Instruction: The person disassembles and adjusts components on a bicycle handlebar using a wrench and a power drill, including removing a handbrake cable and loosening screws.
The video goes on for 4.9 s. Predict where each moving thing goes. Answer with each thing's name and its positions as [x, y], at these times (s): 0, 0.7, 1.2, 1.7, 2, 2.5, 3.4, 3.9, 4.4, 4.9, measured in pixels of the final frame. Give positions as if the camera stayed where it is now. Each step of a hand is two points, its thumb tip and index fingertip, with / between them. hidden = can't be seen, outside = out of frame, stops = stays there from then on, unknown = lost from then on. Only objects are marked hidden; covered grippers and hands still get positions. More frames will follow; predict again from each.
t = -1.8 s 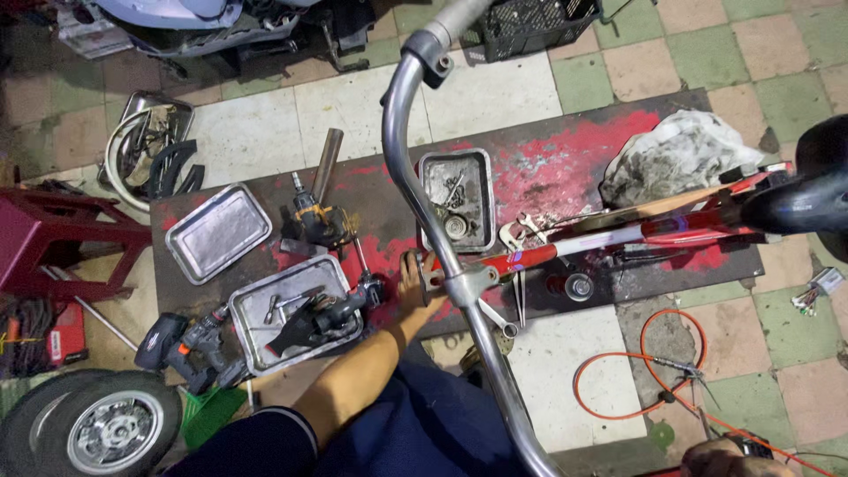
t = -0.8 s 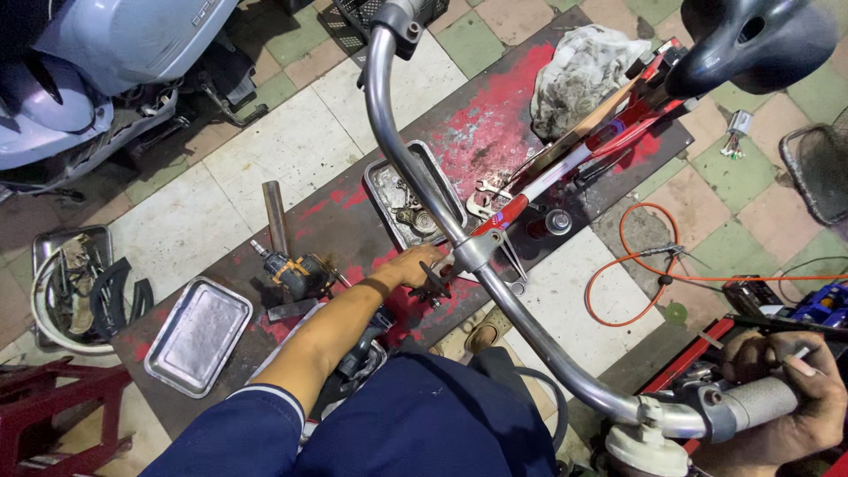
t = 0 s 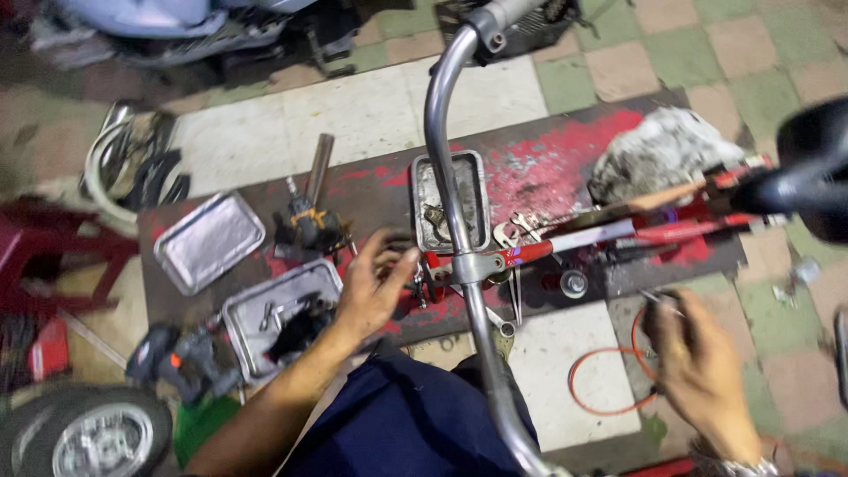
long silver hex key: [661, 303] [536, 215] [534, 218] [532, 209] [531, 233] [483, 330] [506, 240] [510, 198] [508, 193] [528, 238]
left hand: [410, 261]/[408, 246] [458, 227]/[458, 236] [456, 228]/[460, 245] stops
right hand: [662, 312]/[658, 302] [508, 271]/[494, 258] [513, 274]/[498, 261] [511, 269]/[498, 259] [551, 226]/[559, 217] [479, 387]/[482, 397] [520, 267]/[496, 253] [514, 264]/[494, 254] [512, 253]/[495, 246] [518, 270]/[524, 266]

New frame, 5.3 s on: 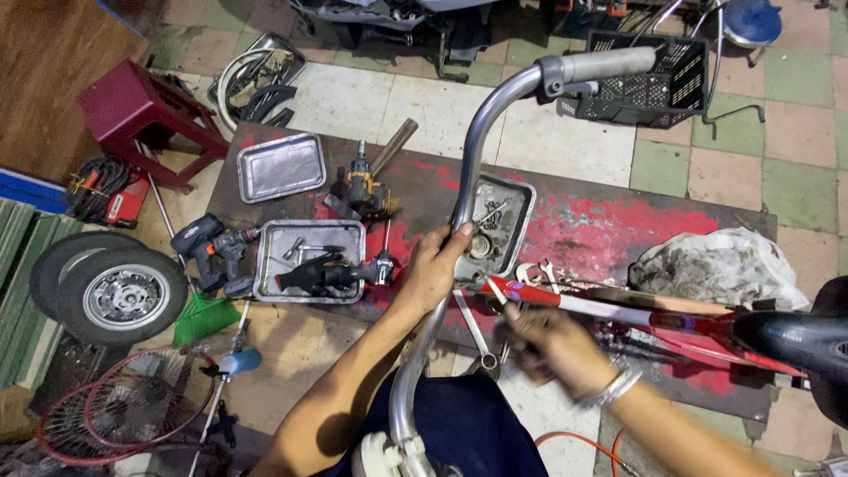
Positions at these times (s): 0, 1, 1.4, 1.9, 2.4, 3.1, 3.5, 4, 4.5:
long silver hex key: [506, 303] [559, 263] [554, 250] [554, 249] [536, 290] [472, 327] [519, 296] [554, 283] [554, 245]
right hand: [511, 307]/[510, 339] [500, 278]/[499, 261] [502, 283]/[485, 266] [505, 283]/[492, 267] [542, 295]/[562, 306] [469, 333]/[433, 327] [520, 296]/[505, 306] [507, 280]/[504, 264] [513, 278]/[495, 264]

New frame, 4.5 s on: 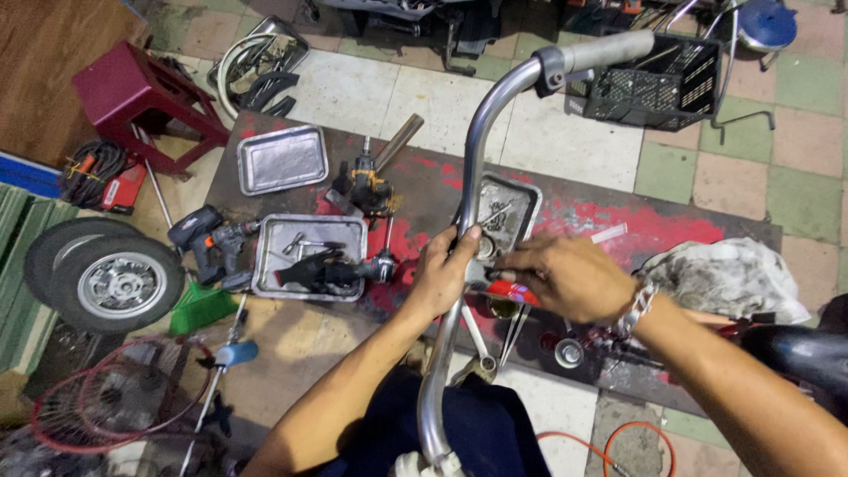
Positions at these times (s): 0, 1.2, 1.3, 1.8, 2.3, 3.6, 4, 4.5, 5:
chrome bicycle handlebar: [461, 265] [461, 266] [460, 265] [459, 265] [459, 264] [487, 274] [489, 264] [459, 261] [462, 267]
long silver hex key: [559, 249] [536, 299] [534, 302] [497, 323] [488, 319] [411, 372] [445, 396] [549, 326] [553, 272]
left hand: [475, 230]/[473, 253] [472, 233]/[473, 252] [471, 231]/[474, 251] [468, 231]/[472, 255] [471, 225]/[472, 249] [434, 239]/[437, 243] [439, 222]/[446, 217] [468, 234]/[471, 221] [478, 237]/[487, 244]
right hand: [517, 282]/[498, 266] [539, 308]/[566, 331] [539, 311]/[568, 333] [500, 329]/[504, 369] [486, 329]/[474, 356] [438, 367]/[413, 372] [468, 388]/[475, 391] [548, 331]/[550, 328] [548, 277]/[552, 267]

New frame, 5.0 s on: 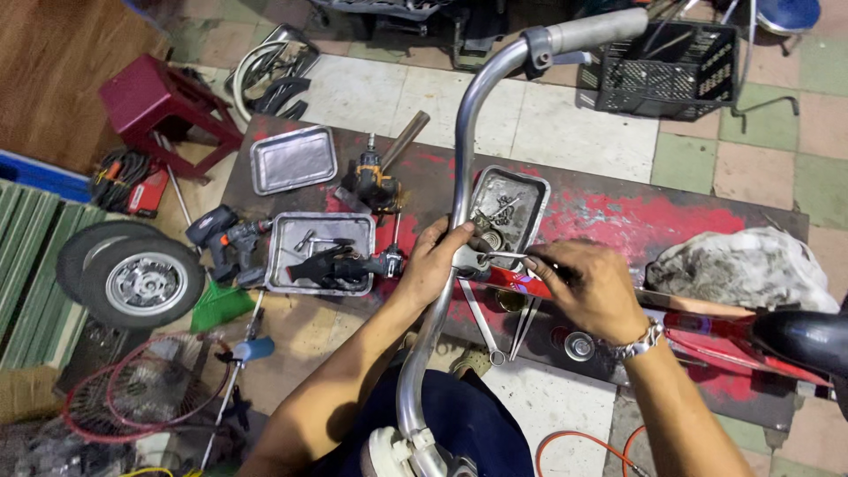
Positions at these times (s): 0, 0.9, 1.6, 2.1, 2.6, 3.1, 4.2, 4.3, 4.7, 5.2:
chrome bicycle handlebar: [453, 256] [458, 261] [459, 260] [460, 251] [464, 247] [475, 256] [470, 248] [468, 251] [475, 254] [471, 290]
long silver hex key: [537, 258] [550, 242] [554, 237] [557, 237] [562, 242] [571, 242] [547, 241] [546, 245] hidden hidden
left hand: [467, 226]/[478, 233] [477, 235]/[483, 240] [477, 240]/[484, 239] [479, 231]/[481, 236] [482, 231]/[484, 230] [493, 232]/[497, 232] [486, 225]/[488, 216] [487, 222]/[488, 219] [496, 225]/[490, 220] [418, 274]/[416, 251]
right hand: [531, 264]/[536, 254] [531, 261]/[521, 241] [531, 258]/[554, 240] [535, 252]/[552, 233] [532, 258]/[552, 233] [528, 250]/[552, 245] [545, 228]/[543, 239] [550, 234]/[546, 246] [538, 298]/[533, 307] [481, 346]/[478, 351]

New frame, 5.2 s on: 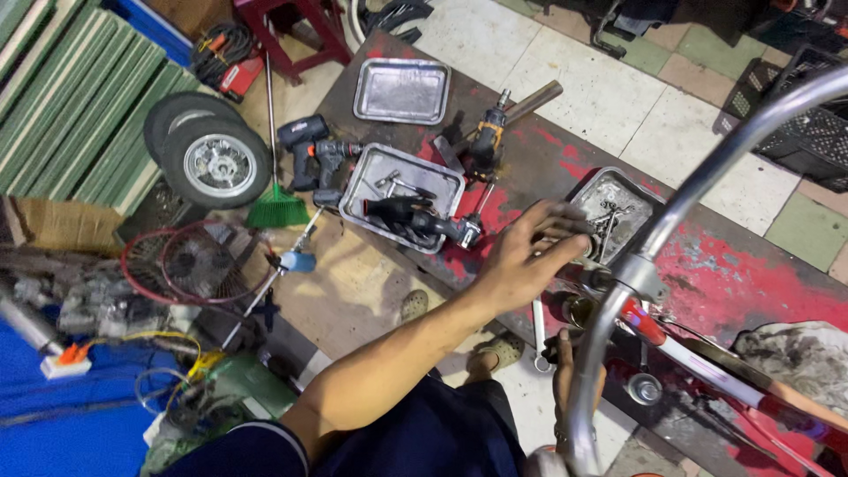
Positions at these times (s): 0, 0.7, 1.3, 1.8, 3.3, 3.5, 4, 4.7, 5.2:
left hand: [582, 243]/[579, 218] [432, 319]/[435, 316] [344, 267]/[343, 260] [169, 235]/[173, 230] outside outside/[298, 3] outside outside outside
right hand: [564, 334]/[557, 338] [456, 346]/[451, 351] [374, 279]/[377, 285] [214, 230]/[225, 236] outside outside outside outside outside

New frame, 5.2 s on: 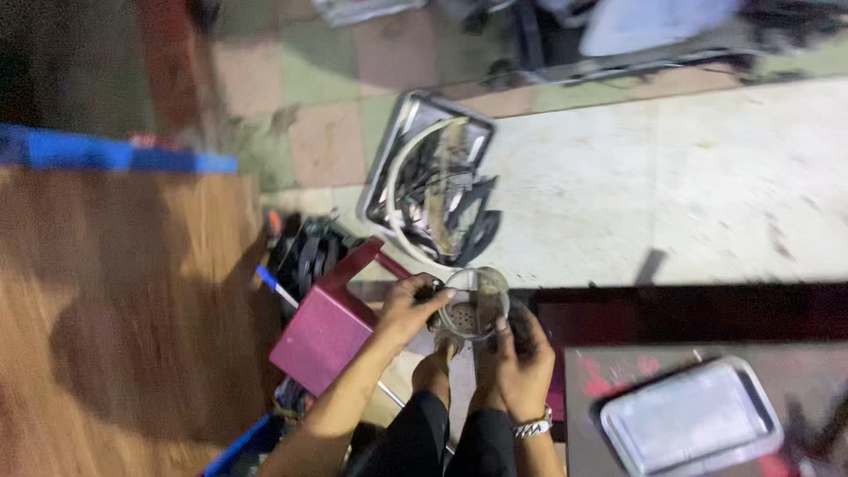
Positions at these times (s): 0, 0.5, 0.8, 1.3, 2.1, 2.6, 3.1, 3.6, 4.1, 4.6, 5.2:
grey brake cable: [473, 303] [592, 471] outside outside outside outside outside outside hidden hidden hidden
left hand: [447, 294]/[428, 281] [593, 468]/[596, 452] outside outside outside outside outside unknown
right hand: [500, 325]/[508, 306] outside outside outside outside outside outside outside unknown

